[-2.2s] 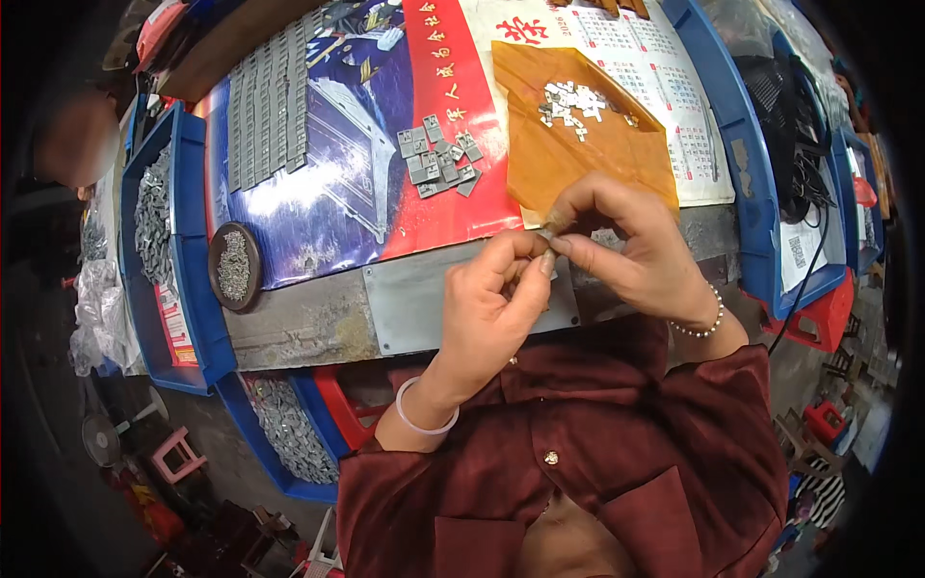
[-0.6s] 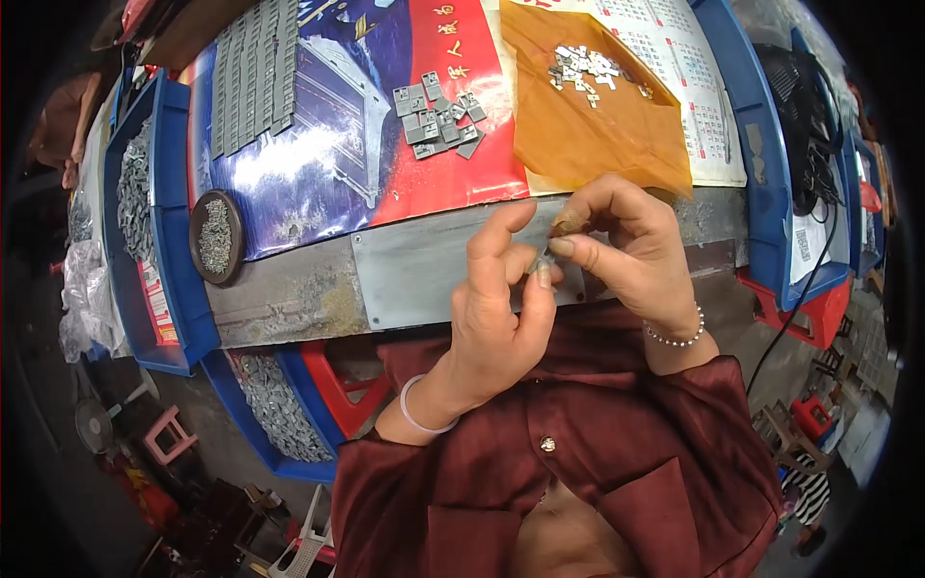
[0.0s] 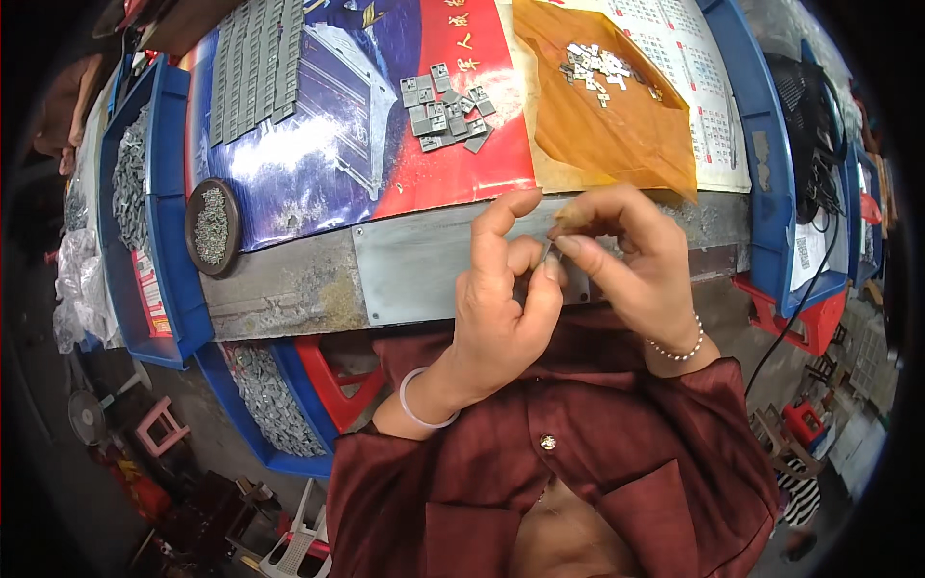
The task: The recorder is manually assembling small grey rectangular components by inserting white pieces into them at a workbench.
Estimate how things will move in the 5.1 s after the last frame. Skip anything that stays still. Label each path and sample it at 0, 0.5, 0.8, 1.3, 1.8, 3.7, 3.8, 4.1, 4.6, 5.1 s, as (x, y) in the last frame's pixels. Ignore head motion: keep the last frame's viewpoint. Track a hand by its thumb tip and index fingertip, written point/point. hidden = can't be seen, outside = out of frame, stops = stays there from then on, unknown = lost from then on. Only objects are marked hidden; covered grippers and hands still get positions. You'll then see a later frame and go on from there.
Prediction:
small grey rectangular component: (551, 251) (558, 268) (558, 261) (549, 271) (553, 264) (538, 269) (538, 269) (537, 267) (502, 278) (465, 289)
left hand: (546, 266)/(523, 194) (544, 278)/(534, 204) (547, 277)/(530, 199) (543, 283)/(522, 201) (543, 279)/(520, 198) (534, 281)/(516, 211) (534, 282)/(516, 211) (534, 279)/(513, 211) (542, 286)/(549, 236) (456, 291)/(459, 269)
right hand: (571, 241)/(570, 220) (569, 252)/(572, 228) (571, 245)/(576, 222) (559, 259)/(568, 238) (565, 239)/(565, 218) (558, 243)/(554, 232) (558, 243)/(554, 232) (557, 241)/(552, 233) (573, 190)/(517, 200) (609, 173)/(529, 182)

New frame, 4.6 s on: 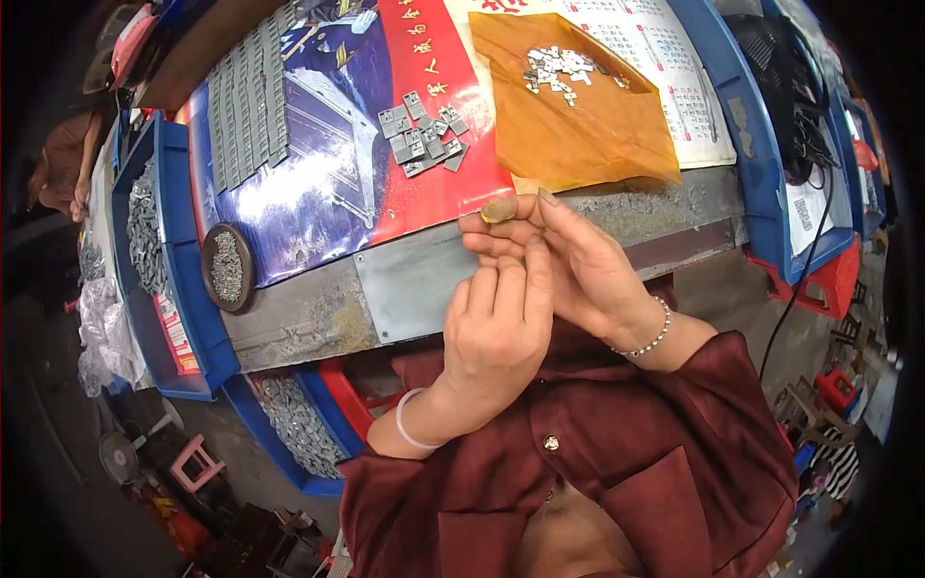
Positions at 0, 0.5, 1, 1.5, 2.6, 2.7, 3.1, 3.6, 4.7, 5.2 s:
small grey rectangular component: (492, 286) (457, 301) hidden hidden hidden hidden (505, 277) (487, 269) (476, 267) (461, 265)
tiny metal insert: hidden (524, 268) (509, 274) (501, 280) (505, 273) (511, 271) (527, 266) (506, 266) hidden hidden
left hand: (532, 288)/(531, 240) (449, 304)/(449, 282) (504, 296)/(494, 278) (494, 292)/(485, 286) (500, 293)/(500, 285) (503, 295)/(504, 287) (501, 291)/(501, 267) (479, 286)/(478, 260) (470, 284)/(463, 258) (459, 285)/(453, 256)
right hand: (547, 192)/(495, 211) (574, 170)/(498, 193) (571, 181)/(478, 192) (544, 217)/(482, 203) (520, 277)/(520, 251) (528, 286)/(525, 264) (535, 274)/(539, 250) (518, 265)/(531, 233) (497, 262)/(499, 246) (478, 262)/(480, 243)

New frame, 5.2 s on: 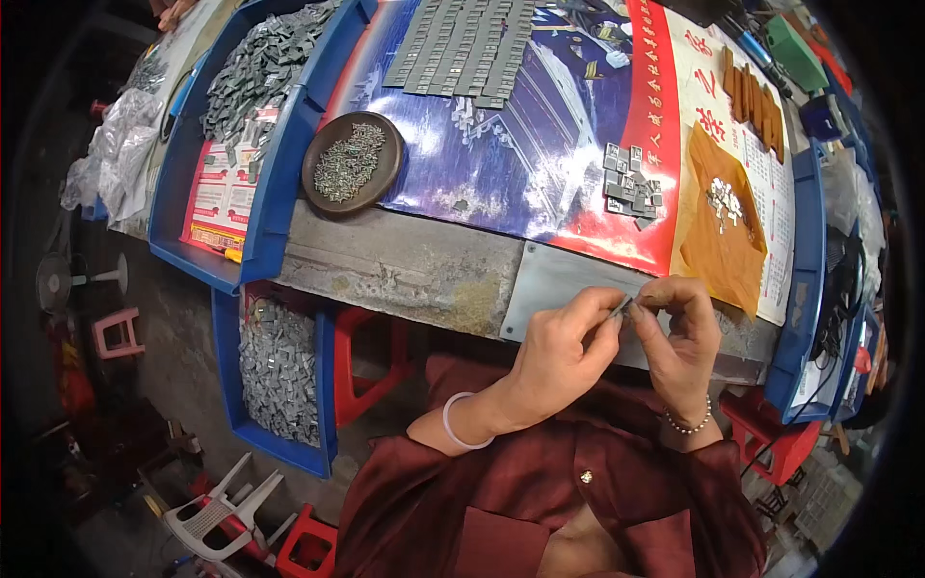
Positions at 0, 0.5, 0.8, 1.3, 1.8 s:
small grey rectangular component: (622, 306) (632, 328) stops
left hand: (610, 321)/(616, 296) (624, 335)/(631, 310) (627, 341)/(630, 322) (626, 336)/(630, 325) (626, 338)/(631, 317)
right hand: (638, 311)/(654, 299) (645, 318)/(658, 299) (644, 327)/(661, 313) (649, 333)/(654, 310) (653, 331)/(658, 305)

